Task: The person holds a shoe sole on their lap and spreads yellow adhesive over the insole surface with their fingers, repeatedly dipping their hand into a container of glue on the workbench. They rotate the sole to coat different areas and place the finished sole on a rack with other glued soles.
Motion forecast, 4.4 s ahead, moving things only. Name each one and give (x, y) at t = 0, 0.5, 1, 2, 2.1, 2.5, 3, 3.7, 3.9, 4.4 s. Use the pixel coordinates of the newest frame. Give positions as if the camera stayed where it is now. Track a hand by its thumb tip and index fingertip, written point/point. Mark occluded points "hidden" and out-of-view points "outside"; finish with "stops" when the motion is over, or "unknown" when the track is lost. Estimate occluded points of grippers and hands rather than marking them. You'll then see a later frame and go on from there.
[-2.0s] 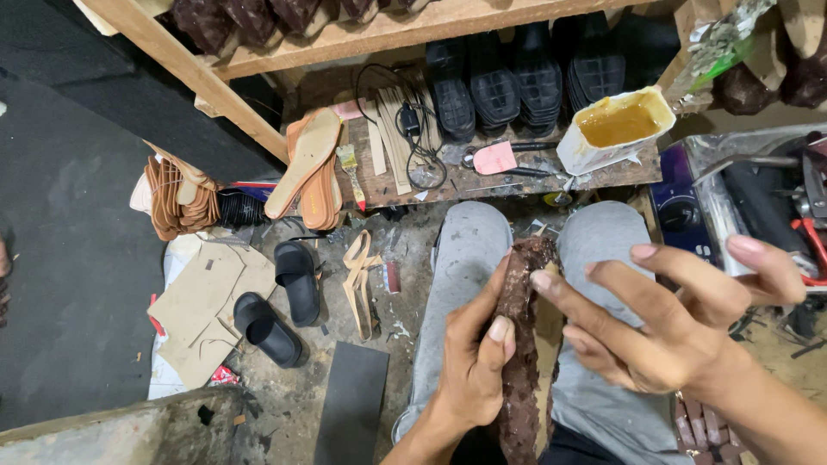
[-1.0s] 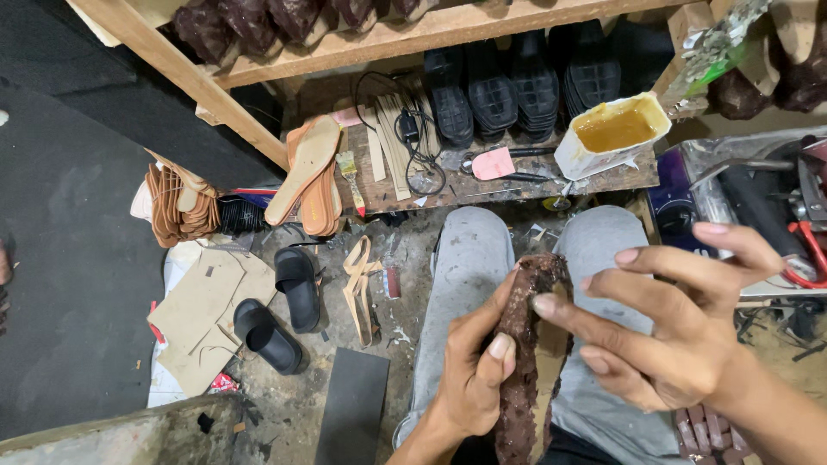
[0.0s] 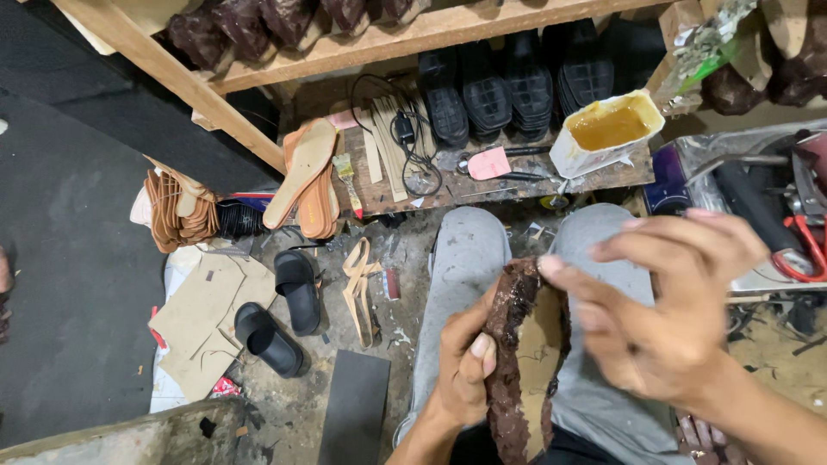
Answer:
brown lace shoe on a last with tan insole: (525, 364) (511, 359) (517, 367) (478, 321) (475, 324) (495, 314) (518, 316) (514, 347) (516, 347) (521, 353)
left hand: (480, 350)/(512, 273) (451, 326)/(510, 279) (444, 310)/(513, 276) (415, 263)/(477, 243) (418, 268)/(483, 254) (434, 275)/(463, 244) (488, 292)/(482, 233) (485, 316)/(486, 249) (486, 319)/(491, 253) (481, 324)/(502, 254)
right hand: (576, 313)/(553, 276) (586, 373)/(555, 322) (629, 378)/(607, 313) (659, 161)/(649, 123) (657, 142)/(640, 99) (634, 143)/(613, 138) (586, 310)/(550, 235) (566, 365)/(528, 286) (567, 361)/(533, 291) (574, 367)/(532, 300)

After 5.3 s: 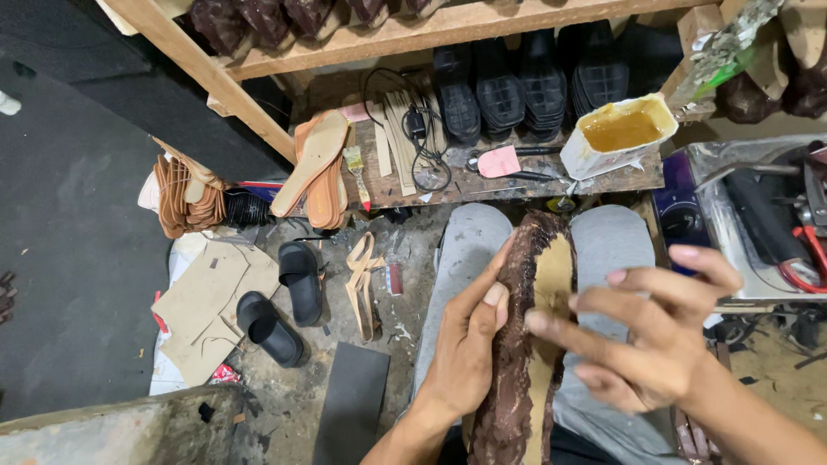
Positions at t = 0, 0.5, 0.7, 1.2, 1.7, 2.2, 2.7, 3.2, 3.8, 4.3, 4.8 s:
brown lace shoe on a last with tan insole: (525, 341) (523, 343) (523, 344) (522, 344) (520, 343) (527, 343) (537, 346) (535, 346) (533, 345) (504, 330) (506, 303)
left hand: (486, 302)/(511, 243) (497, 293)/(512, 240) (500, 294)/(514, 240) (504, 296)/(514, 240) (508, 297)/(508, 236) (510, 302)/(517, 248) (514, 328)/(524, 253) (529, 317)/(526, 250) (526, 316)/(522, 249) (446, 269)/(521, 264) (534, 328)/(477, 241)
right hand: (573, 374)/(535, 324) (574, 363)/(539, 323) (574, 361)/(542, 319) (576, 351)/(545, 315) (578, 349)/(547, 316) (580, 344)/(547, 306) (588, 318)/(562, 278) (597, 286)/(576, 252) (599, 266)/(571, 237) (698, 207)/(638, 198) (623, 231)/(574, 235)

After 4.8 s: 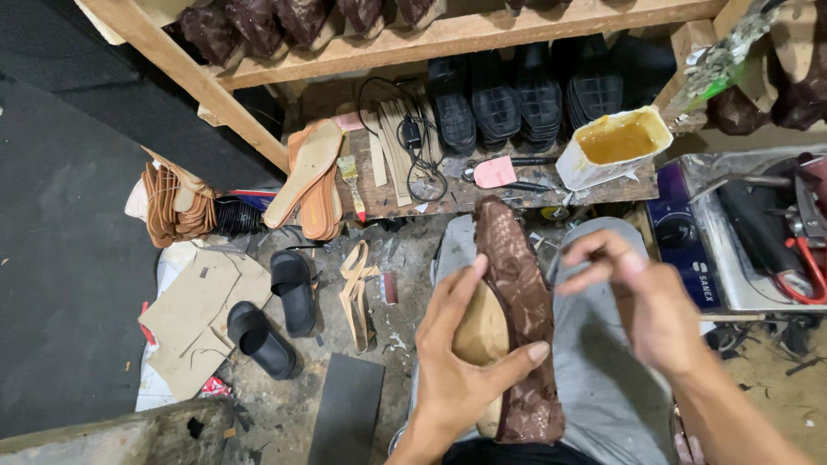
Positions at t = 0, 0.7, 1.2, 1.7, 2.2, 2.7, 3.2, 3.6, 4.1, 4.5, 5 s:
brown lace shoe on a last with tan insole: (510, 325) (487, 309) (527, 315) (530, 348) (532, 359) (534, 362) (531, 364) (531, 364) (529, 364) (529, 365) (506, 350)
left hand: (539, 351)/(480, 261) (434, 301)/(471, 263) (493, 317)/(503, 262) (492, 359)/(502, 286) (493, 364)/(507, 294) (496, 362)/(509, 297) (493, 358)/(507, 297) (496, 369)/(508, 302) (497, 377)/(508, 308) (495, 375)/(505, 307) (518, 379)/(471, 295)
right hand: (628, 251)/(577, 253) (642, 150)/(628, 145) (623, 326)/(563, 261) (606, 384)/(555, 298) (592, 393)/(547, 318) (595, 402)/(555, 336) (583, 417)/(548, 371) (592, 390)/(557, 346) (599, 373)/(561, 326) (588, 388)/(552, 341) (681, 313)/(618, 274)

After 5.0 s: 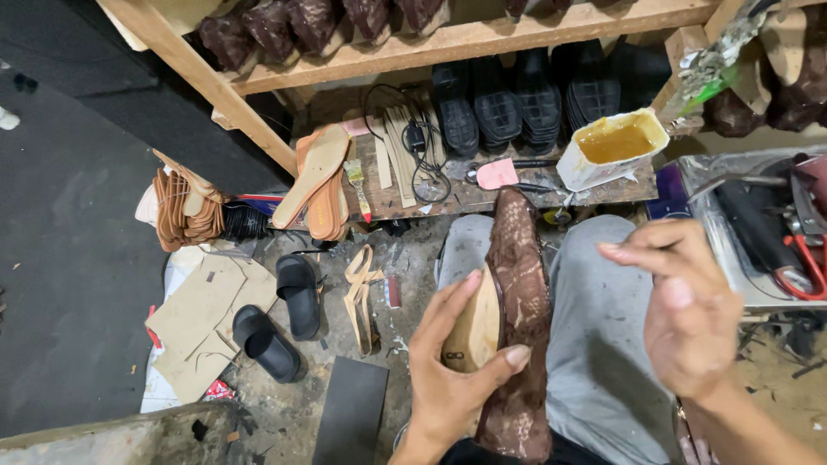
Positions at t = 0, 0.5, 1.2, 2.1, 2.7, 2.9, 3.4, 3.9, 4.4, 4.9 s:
brown lace shoe on a last with tan insole: (509, 329) (512, 325) (527, 339) (488, 278) (510, 254) (521, 266) (524, 316) (526, 350) (529, 399) outside
left hand: (521, 357)/(475, 279) (524, 356)/(476, 279) (495, 358)/(504, 296) (487, 323)/(453, 273) (497, 287)/(478, 249) (508, 302)/(494, 266) (503, 356)/(495, 323) (505, 387)/(497, 354) (513, 433)/(499, 402) outside
right hand: (672, 285)/(614, 255) (601, 336)/(568, 286) (590, 334)/(557, 289) (638, 150)/(622, 120) (610, 193)/(591, 177) (596, 264)/(547, 217) (595, 339)/(551, 264) (602, 392)/(557, 311) outside/(557, 404) outside

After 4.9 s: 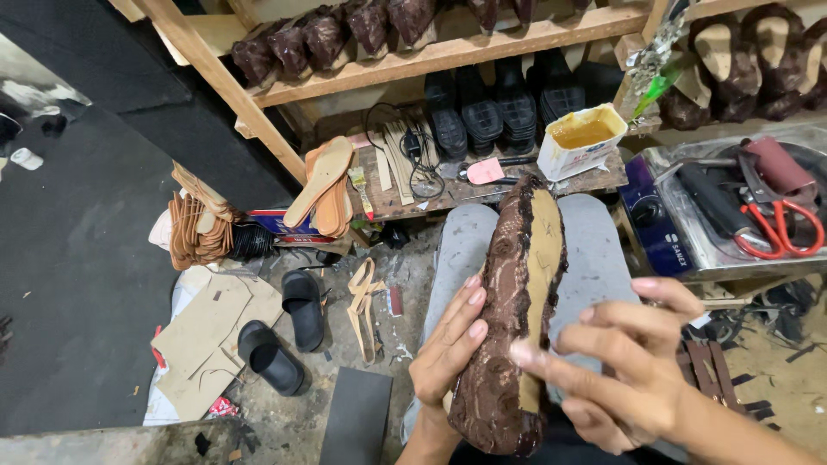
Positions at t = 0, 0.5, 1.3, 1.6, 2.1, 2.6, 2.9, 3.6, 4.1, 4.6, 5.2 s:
brown lace shoe on a last with tan insole: (512, 320) (504, 330) (463, 228) (480, 198) (515, 204) (516, 225) (511, 227) (512, 229) (512, 227) (509, 230) (492, 236)
left hand: (504, 355)/(485, 321) (492, 361)/(479, 331) (467, 260)/(435, 222) (486, 234)/(462, 197) (518, 242)/(498, 209) (515, 261)/(498, 227) (512, 267)/(494, 232) (513, 270)/(494, 234) (515, 267)/(497, 231) (516, 269)/(496, 231) (489, 264)/(465, 222)
right hand: (564, 385)/(524, 337) (553, 343)/(520, 293) (600, 143)/(583, 139) (569, 153)/(554, 144) (572, 212)/(531, 186) (569, 252)/(533, 222) (565, 265)/(528, 241) (562, 261)/(530, 240) (566, 270)/(529, 255) (565, 275)/(527, 260) (609, 147)/(592, 120)

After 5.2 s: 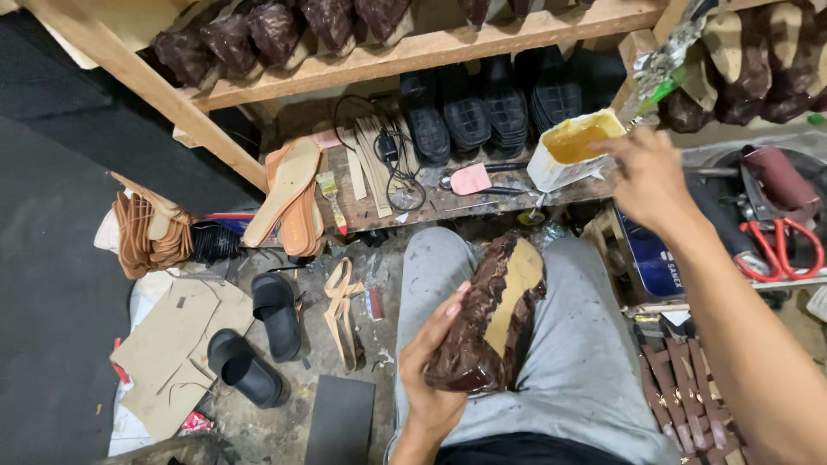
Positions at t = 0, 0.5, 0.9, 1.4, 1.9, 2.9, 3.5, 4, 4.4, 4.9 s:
brown lace shoe on a last with tan insole: (491, 316) (482, 277) (514, 281) (513, 312) (515, 321) (518, 335) (517, 353) (525, 358) (524, 363) (514, 351)
left hand: (487, 348)/(458, 301) (496, 317)/(467, 277) (519, 321)/(497, 288) (514, 344)/(494, 309) (520, 351)/(497, 309) (513, 359)/(496, 305) (531, 402)/(498, 308) (531, 400)/(507, 321) (527, 398)/(510, 324) (462, 327)/(471, 298)
right hand: (617, 176)/(598, 144) (596, 179)/(579, 178) (605, 363)/(535, 302) (605, 372)/(541, 320) (600, 380)/(539, 330) (584, 391)/(531, 339) (575, 387)/(530, 330) (579, 380)/(532, 328) (579, 378)/(532, 325) (610, 269)/(563, 249)

